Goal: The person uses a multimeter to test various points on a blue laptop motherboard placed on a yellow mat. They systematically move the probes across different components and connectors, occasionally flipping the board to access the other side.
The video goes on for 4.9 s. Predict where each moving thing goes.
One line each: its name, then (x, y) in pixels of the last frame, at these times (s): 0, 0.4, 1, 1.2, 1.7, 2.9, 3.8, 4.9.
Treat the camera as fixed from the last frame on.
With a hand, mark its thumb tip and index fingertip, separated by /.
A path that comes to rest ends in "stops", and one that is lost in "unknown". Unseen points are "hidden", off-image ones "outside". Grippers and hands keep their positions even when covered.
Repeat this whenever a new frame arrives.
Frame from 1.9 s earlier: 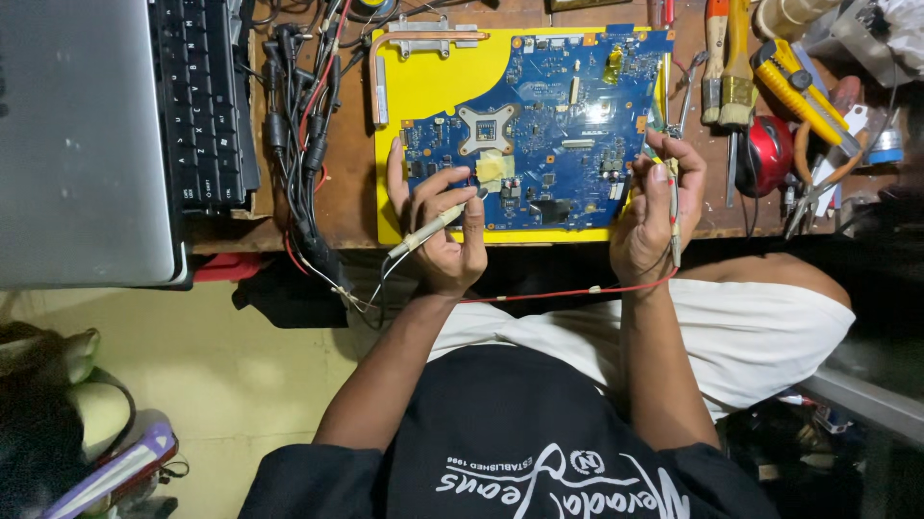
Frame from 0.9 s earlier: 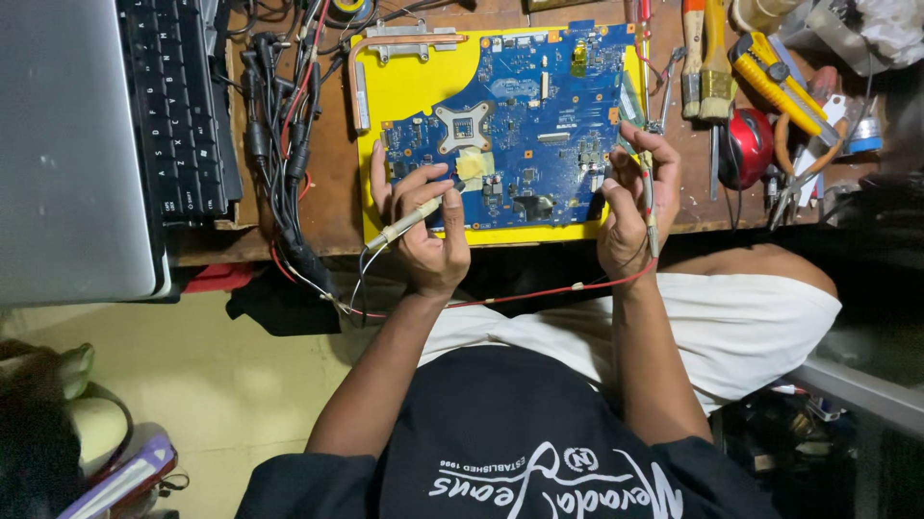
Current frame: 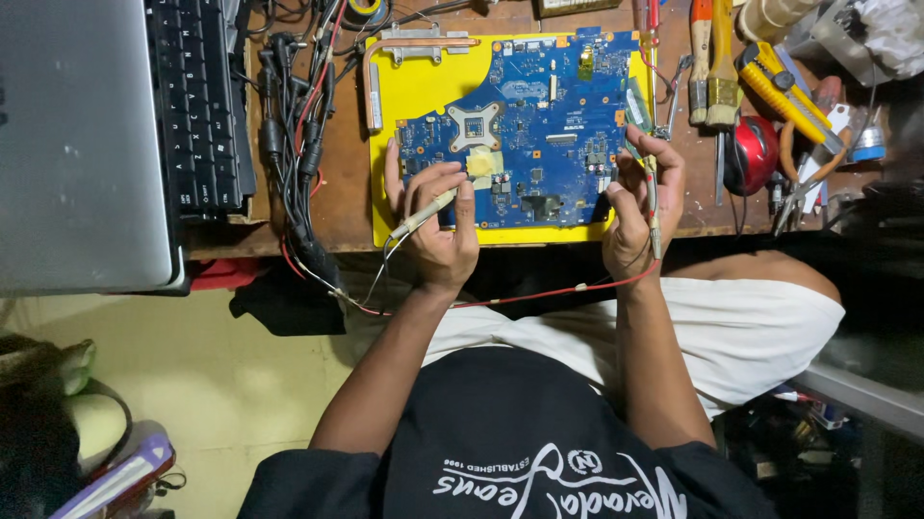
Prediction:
blue laptop motherboard: (521, 136) (522, 135) (522, 135) (523, 136) (520, 136) (507, 137) (510, 87) (526, 147)
black-tipped taped multimeter probe: (424, 215) (445, 213) (454, 212) (452, 211) (434, 215) (427, 220) (282, 195) (343, 158)
red-tipped taped multimeter probe: (653, 205) (652, 204) (651, 204) (651, 205) (639, 216) (564, 213) (695, 163) (665, 221)
left hand: (470, 180)/(472, 183) (487, 180)/(485, 180) (497, 177)/(498, 173) (495, 174)/(495, 170) (471, 177)/(473, 172) (468, 177)/(468, 176) (293, 170)/(312, 145) (354, 151)/(387, 150)
right hand: (607, 184)/(644, 141) (607, 184)/(643, 141) (607, 182)/(643, 142) (607, 182)/(642, 142) (639, 183)/(623, 149) (526, 188)/(521, 165) (672, 123)/(689, 85) (631, 195)/(660, 155)

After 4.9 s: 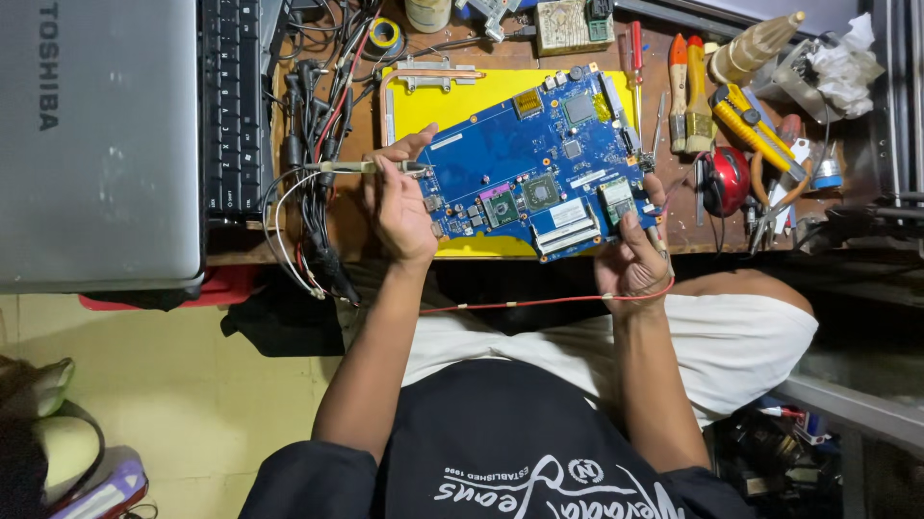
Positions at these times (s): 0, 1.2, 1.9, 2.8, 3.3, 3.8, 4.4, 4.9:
blue laptop motherboard: (531, 164) (516, 167) stops
black-tipped taped multimeter probe: (367, 167) (385, 155) (449, 160) (462, 167) (464, 164) (464, 163) (453, 162) (456, 163)
red-tipped taped multimeter probe: (655, 235) (629, 231) (580, 199) (566, 204) (568, 200) (568, 199) (571, 203) (563, 203)
left hand: (377, 161)/(407, 162) (417, 150)/(432, 156) (480, 165)/(485, 161) (499, 174)/(498, 171) (501, 170)/(499, 169) (501, 172)/(499, 170) (490, 173)/(492, 171) (493, 174)/(492, 172)
right hand: (625, 211)/(649, 176) (600, 207)/(637, 193) (553, 176)/(558, 153) (525, 184)/(521, 187) (526, 177)/(522, 195) (527, 180)/(532, 210) (527, 180)/(535, 214) (519, 186)/(516, 196)

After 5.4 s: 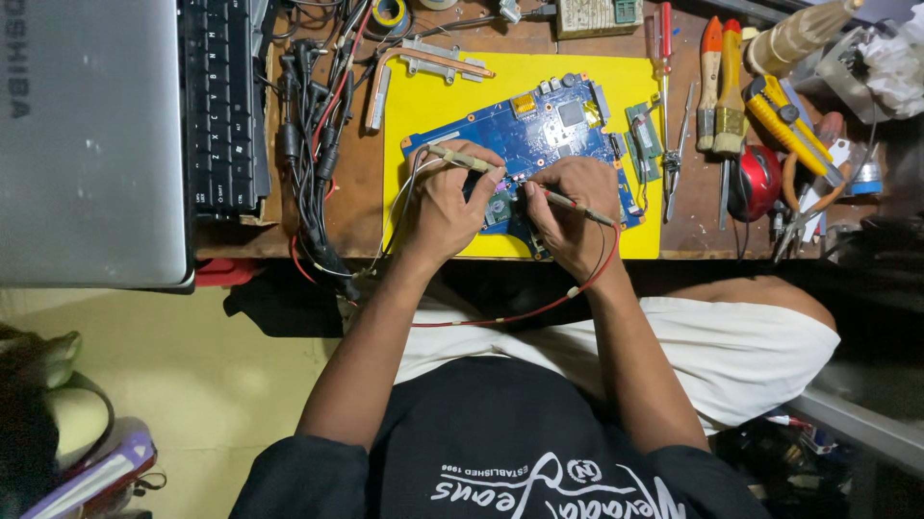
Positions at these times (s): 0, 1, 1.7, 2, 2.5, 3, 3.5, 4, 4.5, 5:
blue laptop motherboard: (521, 160) (521, 160) (521, 160) (521, 160) (521, 160) (521, 160) (523, 161) (520, 162) (517, 162) (531, 138)
black-tipped taped multimeter probe: (463, 159) (463, 159) (469, 159) (469, 159) (466, 162) (442, 163) (399, 172) (365, 181) (360, 187) (339, 174)
red-tipped taped multimeter probe: (575, 206) (574, 207) (574, 206) (575, 206) (551, 259) (695, 248) (670, 222) (657, 217) (646, 202) (698, 201)
left hand: (502, 171)/(501, 169) (502, 171)/(500, 170) (503, 170)/(504, 170) (506, 170)/(504, 170) (507, 174)/(506, 174) (491, 168)/(494, 166) (442, 157)/(442, 146) (405, 154)/(406, 141) (401, 161)/(401, 150) (377, 137)/(384, 131)
right hand: (532, 188)/(526, 202) (529, 187)/(524, 199) (531, 185)/(526, 200) (528, 186)/(526, 196) (512, 203)/(518, 194) (706, 232)/(691, 195) (695, 197)/(666, 156) (679, 189)/(649, 151) (654, 171)/(648, 141) (697, 147)/(680, 122)

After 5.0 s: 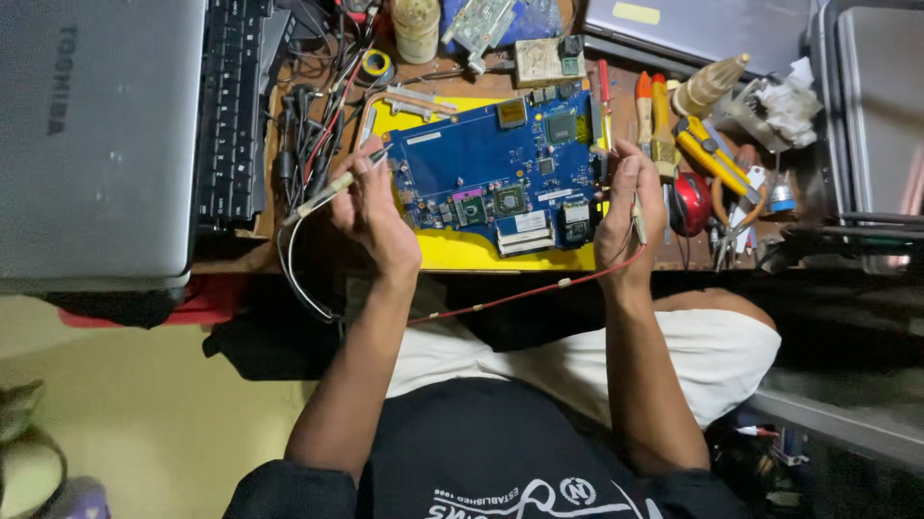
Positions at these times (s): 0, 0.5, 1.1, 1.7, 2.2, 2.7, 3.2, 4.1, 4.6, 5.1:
blue laptop motherboard: (500, 169) (504, 163) (501, 191) (503, 191) (505, 188) stops
black-tipped taped multimeter probe: (331, 192) (314, 175) (353, 200) (372, 174) (362, 190) stops
red-tipped taped multimeter probe: (637, 209) (644, 216) (604, 221) (610, 221) (615, 227) stops
left hand: (365, 160)/(371, 157) (329, 151)/(327, 147) (391, 182)/(393, 174) (407, 162)/(413, 158) (396, 168)/(402, 158) stops
right hand: (629, 163)/(617, 147) (654, 172)/(631, 140) (573, 201)/(581, 169) (580, 204)/(603, 163) (585, 207)/(612, 169) (583, 207)/(609, 168) (581, 208)/(606, 172) (578, 209)/(603, 170) stops

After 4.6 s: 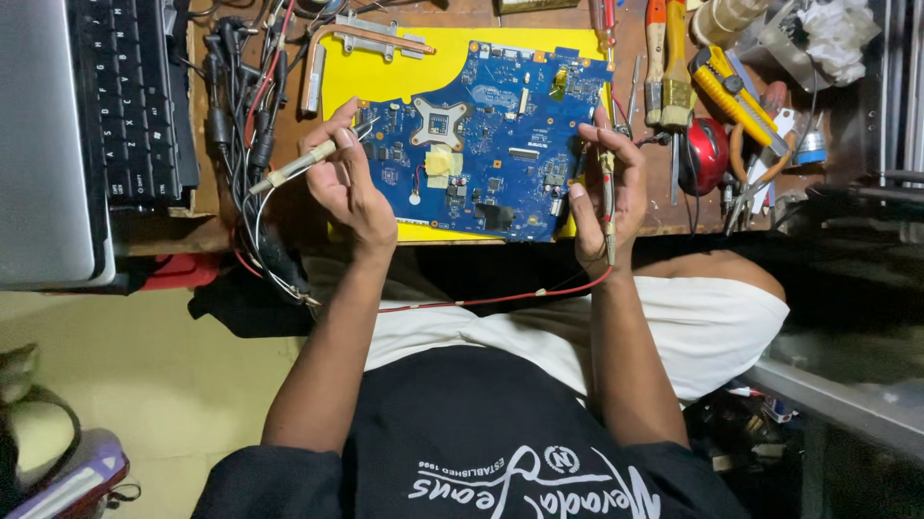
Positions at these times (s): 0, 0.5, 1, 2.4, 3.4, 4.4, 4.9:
black-tipped taped multimeter probe: (302, 161) (301, 161) (321, 158) (496, 189) (514, 216) stops
red-tipped taped multimeter probe: (608, 203) (607, 203) (605, 183) (580, 240) (593, 239) stops
left hand: (342, 133)/(349, 123) (345, 132)/(353, 125) (363, 134)/(367, 128) (537, 184)/(540, 177) (553, 194)/(556, 188) stops
right hand: (568, 178)/(599, 129) (566, 178)/(597, 130) (568, 172)/(586, 117) (549, 198)/(558, 197) (564, 198)/(571, 199) stops

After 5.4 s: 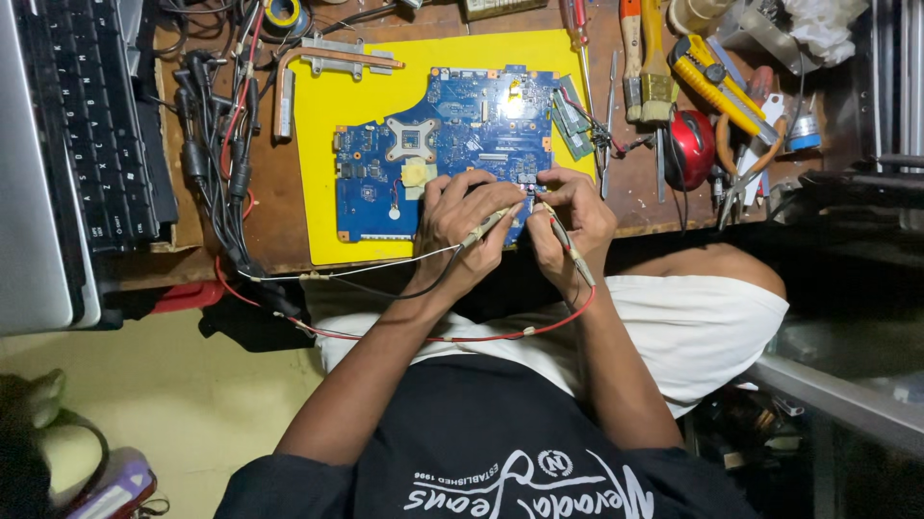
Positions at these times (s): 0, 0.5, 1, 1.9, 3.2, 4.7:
blue laptop motherboard: (453, 160) (453, 160) (453, 160) (453, 160) (453, 160) (437, 134)
black-tipped taped multimeter probe: (487, 226) (486, 225) (485, 224) (484, 225) (446, 222) (290, 206)
red-tipped taped multimeter probe: (567, 244) (567, 244) (567, 243) (567, 245) (566, 247) (577, 197)
left hand: (525, 201)/(528, 198) (525, 199)/(527, 197) (523, 198)/(527, 195) (522, 199)/(524, 196) (490, 197)/(490, 190) (321, 163)/(324, 138)
right hand: (536, 205)/(541, 204) (537, 204)/(541, 203) (537, 205)/(540, 204) (535, 204)/(540, 205) (533, 207)/(539, 210) (573, 156)/(553, 126)

